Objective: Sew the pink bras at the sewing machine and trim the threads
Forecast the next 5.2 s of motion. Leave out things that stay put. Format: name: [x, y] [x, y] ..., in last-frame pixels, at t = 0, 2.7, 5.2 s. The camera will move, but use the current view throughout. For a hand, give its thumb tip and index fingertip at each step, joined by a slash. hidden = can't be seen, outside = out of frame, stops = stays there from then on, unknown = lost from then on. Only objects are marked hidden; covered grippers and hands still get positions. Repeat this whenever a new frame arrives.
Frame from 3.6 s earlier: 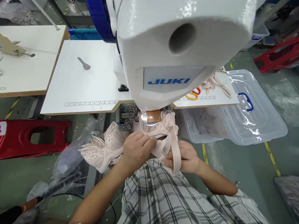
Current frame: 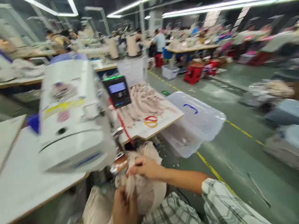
pink lace bra: [146, 180] [129, 177] [130, 170]
left hand: [129, 189]/[130, 183] [117, 171]/[121, 166] [126, 171]/[121, 161]
right hand: [125, 169]/[126, 176] [115, 149]/[115, 148] [116, 145]/[115, 146]

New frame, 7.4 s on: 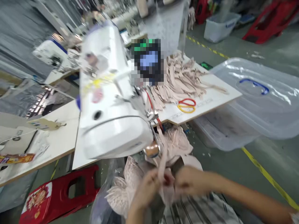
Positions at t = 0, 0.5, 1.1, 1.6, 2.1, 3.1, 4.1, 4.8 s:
pink lace bra: [172, 159] [169, 161] [153, 173] [152, 168] [149, 166] [152, 164] [156, 162] [158, 160]
pink bra strap: [163, 159] [101, 185] [108, 187] hidden hidden [148, 181] [158, 176] [162, 172]
left hand: [164, 176]/[167, 181] [65, 183]/[60, 190] [100, 186]/[104, 192] [154, 181]/[154, 190] [150, 184]/[157, 171] [142, 175]/[147, 173] [153, 178]/[156, 180] [154, 176]/[155, 178]
right hand: [174, 192]/[186, 194] [181, 176]/[184, 178] [170, 164]/[175, 162] [151, 180]/[156, 181] [155, 169]/[158, 168] [166, 162]/[166, 164] [157, 174]/[158, 178] [159, 174]/[162, 179]

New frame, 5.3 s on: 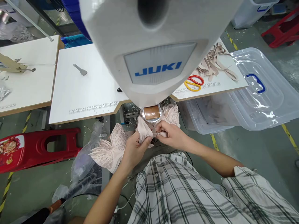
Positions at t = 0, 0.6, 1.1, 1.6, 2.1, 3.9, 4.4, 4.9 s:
pink lace bra: [156, 123] [161, 123] [161, 123] [152, 130] [151, 120] [152, 121] [154, 120] [156, 118]
pink bra strap: [161, 134] [162, 132] [162, 131] [166, 123] [159, 109] hidden hidden hidden
left hand: [150, 136]/[148, 140] [154, 136]/[151, 140] [156, 132]/[151, 130] [146, 171]/[132, 133] [148, 129]/[152, 120] [153, 122]/[151, 109] [154, 121]/[150, 110] [155, 122]/[153, 107]
right hand: [158, 135]/[157, 132] [156, 136]/[156, 137] [155, 134]/[155, 135] [162, 129]/[162, 132] [158, 111]/[167, 112] unknown

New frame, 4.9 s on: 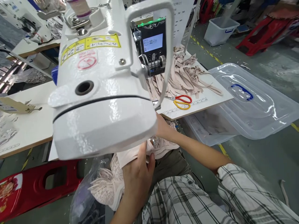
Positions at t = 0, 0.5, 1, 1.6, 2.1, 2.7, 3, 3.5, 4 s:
pink lace bra: [149, 148] [148, 149] [155, 147] [168, 150] [153, 153] [153, 149] [154, 150] [144, 155] [147, 153]
red and yellow scissors: [180, 101] [180, 101] [180, 101] [180, 101] [180, 101] [180, 101] [183, 104] [183, 139] [158, 170]
left hand: [150, 152]/[146, 138] [151, 154]/[146, 139] [154, 158]/[139, 146] [158, 183]/[161, 168] [149, 162]/[151, 170] [146, 161]/[147, 171] [144, 160]/[143, 169] [138, 160]/[141, 164] [140, 163]/[142, 170]

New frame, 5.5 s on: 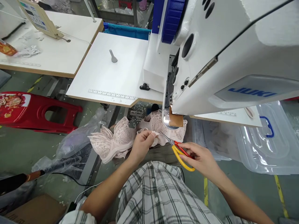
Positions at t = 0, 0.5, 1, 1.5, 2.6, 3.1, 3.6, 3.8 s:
pink lace bra: [161, 129] [172, 131] [174, 136] [182, 148] [168, 128] [168, 128] [171, 127] [171, 126]
red and yellow scissors: [178, 151] [216, 113] [254, 94] stops
left hand: [157, 132]/[156, 139] [161, 133]/[161, 138] [165, 145]/[164, 137] [184, 206]/[175, 143] [167, 136]/[169, 120] [168, 137]/[170, 121] [165, 136]/[167, 117] [168, 136]/[170, 118]
right hand: [180, 154]/[176, 147] [205, 118]/[207, 113] [187, 126]/[189, 132] [195, 139]/[183, 143] unknown

